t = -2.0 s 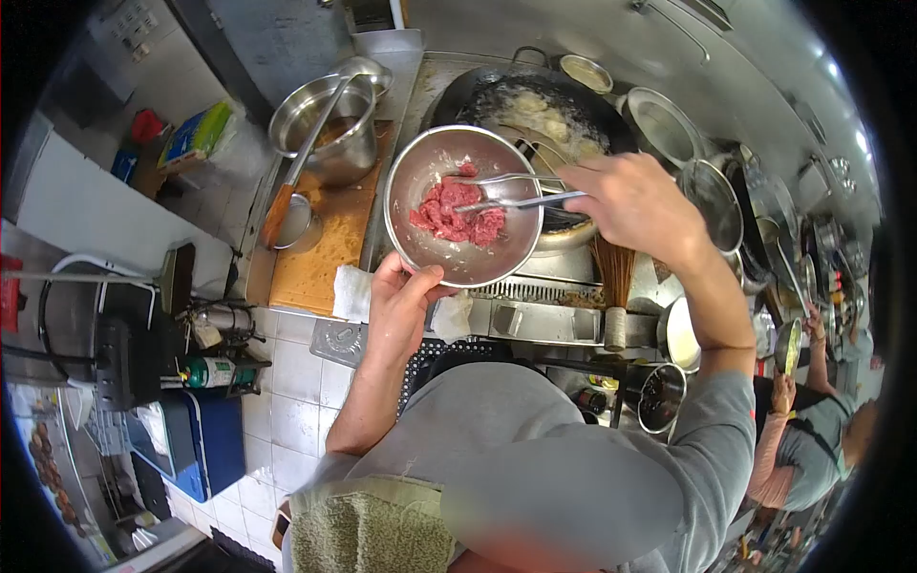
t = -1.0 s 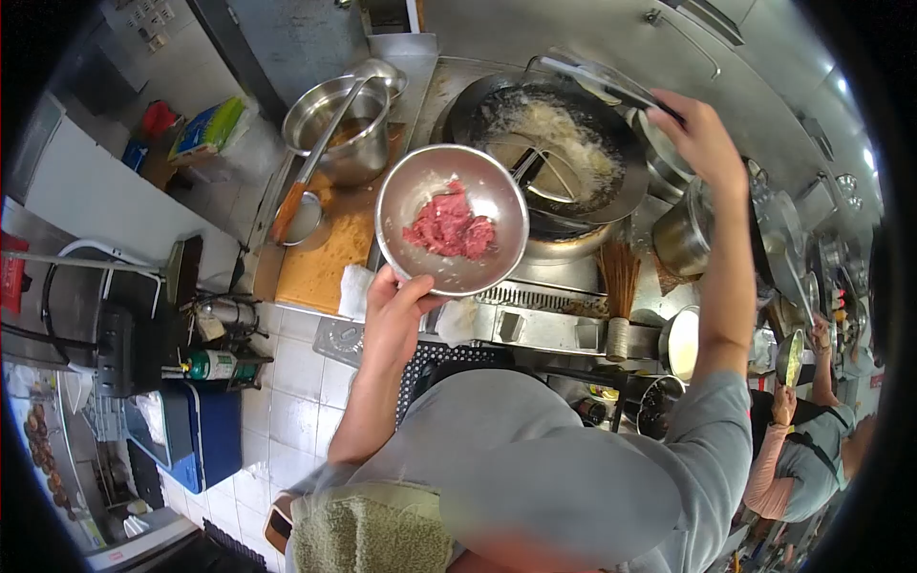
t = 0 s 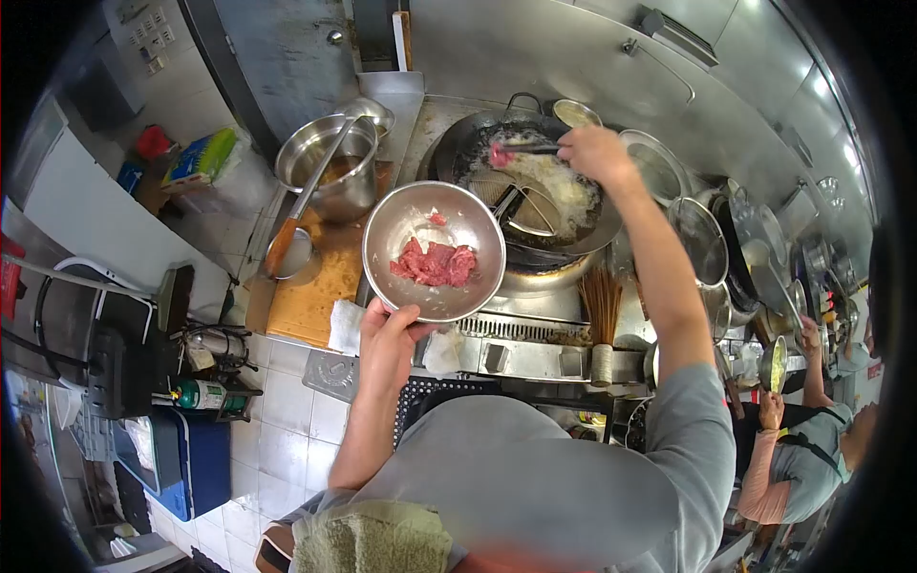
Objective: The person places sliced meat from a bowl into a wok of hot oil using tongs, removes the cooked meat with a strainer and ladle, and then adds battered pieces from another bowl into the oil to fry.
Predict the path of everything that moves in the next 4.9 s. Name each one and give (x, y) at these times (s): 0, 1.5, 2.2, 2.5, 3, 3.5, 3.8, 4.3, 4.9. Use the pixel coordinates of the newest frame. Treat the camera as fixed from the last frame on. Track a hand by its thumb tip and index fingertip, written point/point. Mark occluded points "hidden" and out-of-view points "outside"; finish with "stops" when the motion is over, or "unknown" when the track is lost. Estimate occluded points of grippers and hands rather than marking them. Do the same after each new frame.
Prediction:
steel mixing bowl: (434, 252) (445, 239) (440, 238) (449, 236) (446, 240) (440, 242) (448, 244) (463, 243) (455, 249)
metal tongs: (533, 148) (507, 172) (614, 143) (531, 190) (483, 246) (585, 134) (595, 179) (531, 230) (497, 253)
sliced meat: (434, 264) (445, 251) (441, 249) (448, 248) (443, 252) (447, 256) (453, 257) (461, 256) (457, 268)
left hand: (413, 307)/(411, 288) (426, 289)/(421, 289) (423, 292)/(419, 286) (431, 290)/(429, 281) (429, 294)/(426, 294) (424, 296)/(423, 278) (423, 297)/(424, 279) (441, 296)/(435, 296) (432, 302)/(431, 291)
right hand: (563, 153)/(567, 148) (569, 180)/(563, 157) (633, 151)/(642, 155) (582, 210)/(580, 184) (529, 249)/(527, 238) (630, 151)/(631, 139) (613, 188)/(620, 187) (575, 244)/(575, 221) (544, 254)/(548, 244)

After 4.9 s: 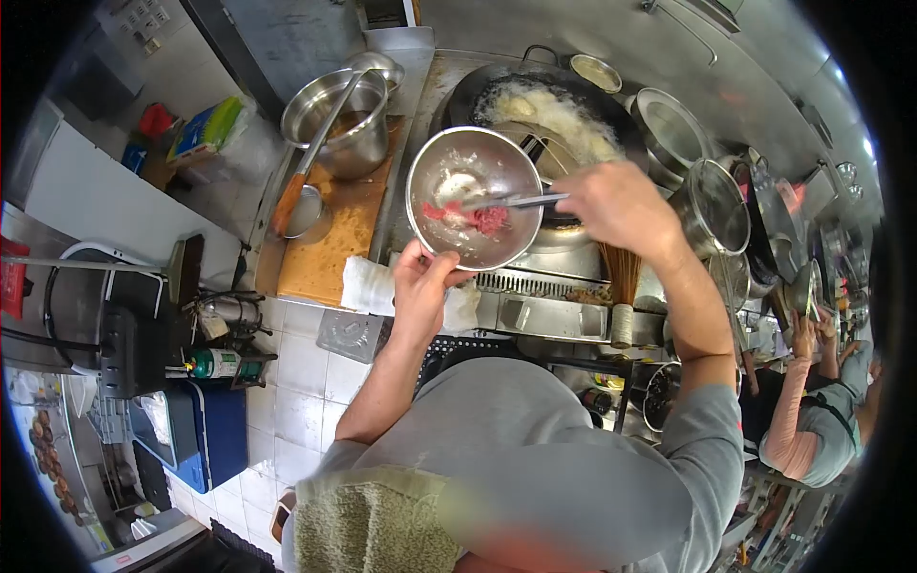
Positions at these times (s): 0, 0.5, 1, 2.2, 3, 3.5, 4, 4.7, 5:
steel mixing bowl: (474, 198) (473, 203) (459, 207) (466, 191) (335, 216) (179, 387) (178, 327) (633, 465) outside
metal tongs: (520, 202) (629, 84) (630, 81) (573, 135) (558, 83) (313, 304) hidden hidden hidden
sliced meat: (477, 218) (566, 83) hidden (503, 139) hidden hidden hidden hidden hidden
left hand: (450, 254)/(449, 243) (447, 256)/(446, 236) (437, 264)/(434, 250) (443, 247)/(441, 237) (323, 289)/(312, 265) (205, 428)/(185, 415) (199, 383)/(179, 359) (558, 424)/(587, 394) (520, 557)/(529, 551)
right hand: (571, 204)/(575, 194) (670, 108)/(668, 95) (648, 99)/(657, 96) (637, 151)/(633, 133) (603, 128)/(593, 134) (323, 298)/(306, 320) (301, 264)/(289, 287) (512, 472)/(508, 470) (471, 504)/(467, 503)

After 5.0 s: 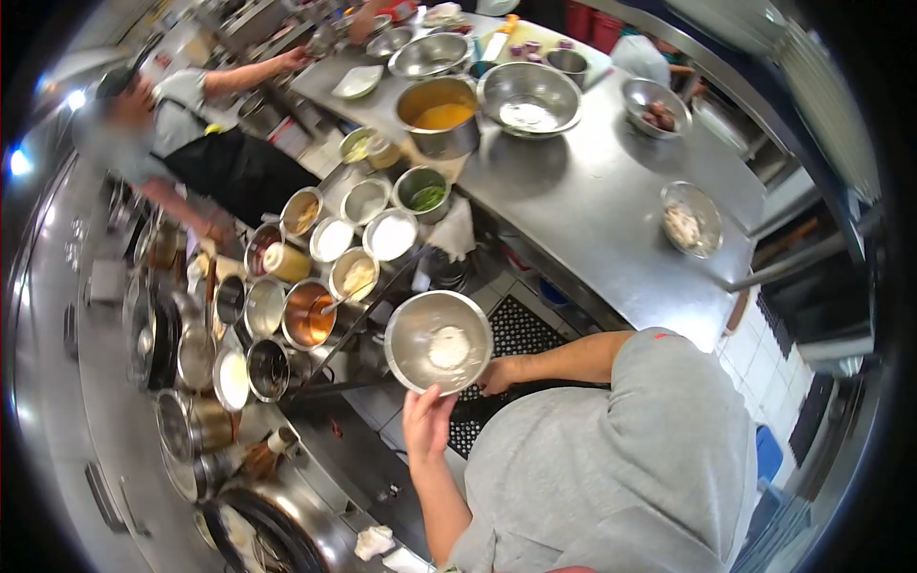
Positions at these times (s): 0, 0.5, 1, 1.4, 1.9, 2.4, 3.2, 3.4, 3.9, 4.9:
steel mixing bowl: (438, 342) (613, 211) hidden hidden hidden hidden hidden hidden hidden hidden
left hand: (434, 388)/(429, 374) (566, 298)/(565, 285) (457, 486)/(457, 488) (476, 500)/(480, 498) (494, 516)/(504, 513) (506, 464)/(512, 462) outside outside outside outside
right hand: (485, 394)/(491, 391) (526, 357)/(538, 358) (552, 331)/(558, 335) (457, 349)/(464, 347) (352, 430)/(363, 430) (330, 413)/(338, 415) (368, 432)/(368, 429) (356, 418)/(357, 413) (356, 420)/(361, 418) (344, 433)/(352, 433)

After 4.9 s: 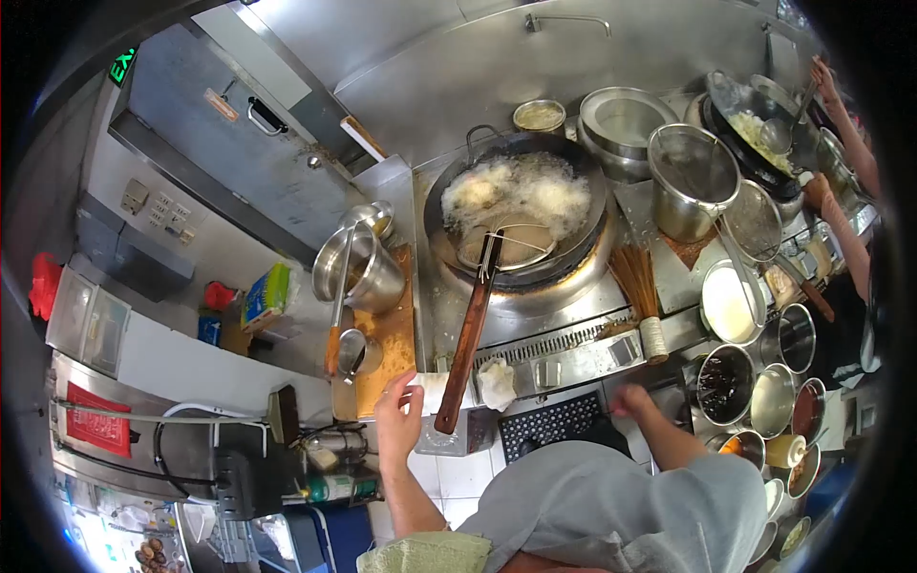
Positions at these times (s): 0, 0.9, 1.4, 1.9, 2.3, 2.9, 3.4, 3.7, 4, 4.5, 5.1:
metal-handled mesh strainer: (693, 163) (514, 108) (500, 185) (485, 191) (495, 144) (533, 125) (498, 124) (511, 119) (539, 117) (523, 132) (540, 154)
left hand: (420, 390)/(413, 375) (414, 430)/(415, 448) (482, 513)/(486, 513) (459, 460)/(460, 453) (480, 508)/(479, 499) (465, 478)/(460, 467) (480, 496)/(482, 492) (471, 486)/(476, 489) (482, 494)/(483, 497) (475, 483)/(478, 484) (481, 489)/(482, 490)
right hand: (620, 385)/(615, 393) (641, 247)/(630, 230) (593, 197)/(577, 183) (576, 191)/(564, 181) (652, 191)/(641, 178) (687, 210)/(673, 194) (635, 213)/(628, 196) (620, 205)/(614, 183) (630, 201)/(626, 185) (636, 212)/(627, 188) (646, 231)/(640, 207)

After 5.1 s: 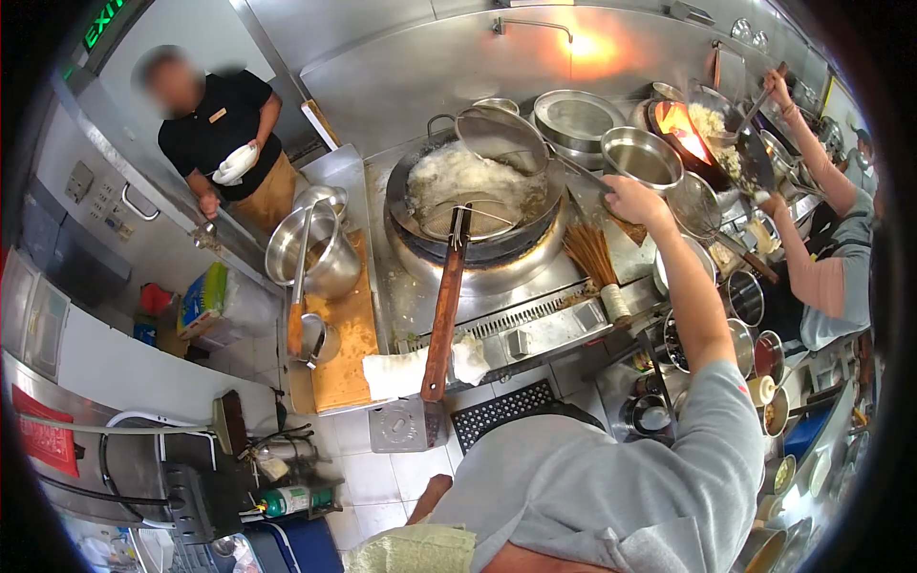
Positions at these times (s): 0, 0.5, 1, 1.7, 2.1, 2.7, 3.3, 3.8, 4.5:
metal-handled mesh strainer: (502, 140) (479, 126) (477, 133) (483, 102) (555, 114) (539, 102) (399, 161) (368, 175) (381, 169)
long ladle with wooden grip: (301, 258) (301, 258) (301, 258) (301, 258) (301, 258) (301, 258) (301, 258) (301, 258) (372, 143)
left hand: (454, 479)/(454, 480) (449, 468)/(455, 469) (453, 478)/(457, 481) (460, 476)/(462, 479) (477, 443)/(479, 439) (534, 271)/(547, 271) (398, 302)/(409, 293) (401, 310)/(402, 302) (411, 293)/(411, 282)
right hand: (611, 197)/(604, 178) (572, 185)/(567, 169) (569, 178)/(563, 162) (593, 181)/(587, 162) (596, 218)/(596, 208) (537, 274)/(523, 248) (396, 320)/(377, 315) (273, 317)/(285, 329) (383, 267)/(384, 229)

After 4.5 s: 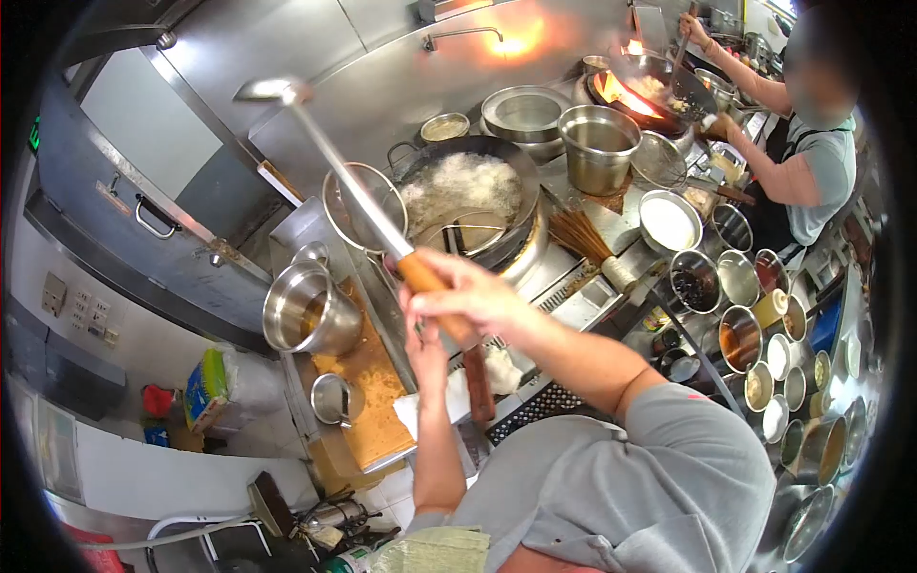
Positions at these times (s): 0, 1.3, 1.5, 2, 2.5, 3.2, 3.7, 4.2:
sliced meat: hidden hidden hidden hidden hidden (438, 185) (424, 175) (415, 185)
metal-handled mesh strainer: (364, 208) (386, 192) (399, 190) (411, 180) (424, 176) (428, 188) (413, 177) (405, 186)
long ladle with wooden grip: (351, 183) (592, 191) (577, 191) (533, 185) (504, 210) (500, 177) (542, 175) (551, 203)
left hand: (428, 323)/(425, 313) (412, 295)/(408, 289) (413, 290)/(411, 284) (397, 284)/(399, 277) (400, 275)/(403, 270) (419, 256)/(429, 253) (428, 255)/(435, 249) (428, 278)/(430, 273)
right hand: (414, 300)/(398, 264) (679, 221)/(652, 189) (654, 225)/(632, 193) (551, 235)/(556, 213) (500, 217)/(503, 223) (517, 212)/(514, 206) (583, 228)/(568, 209) (601, 220)/(593, 222)

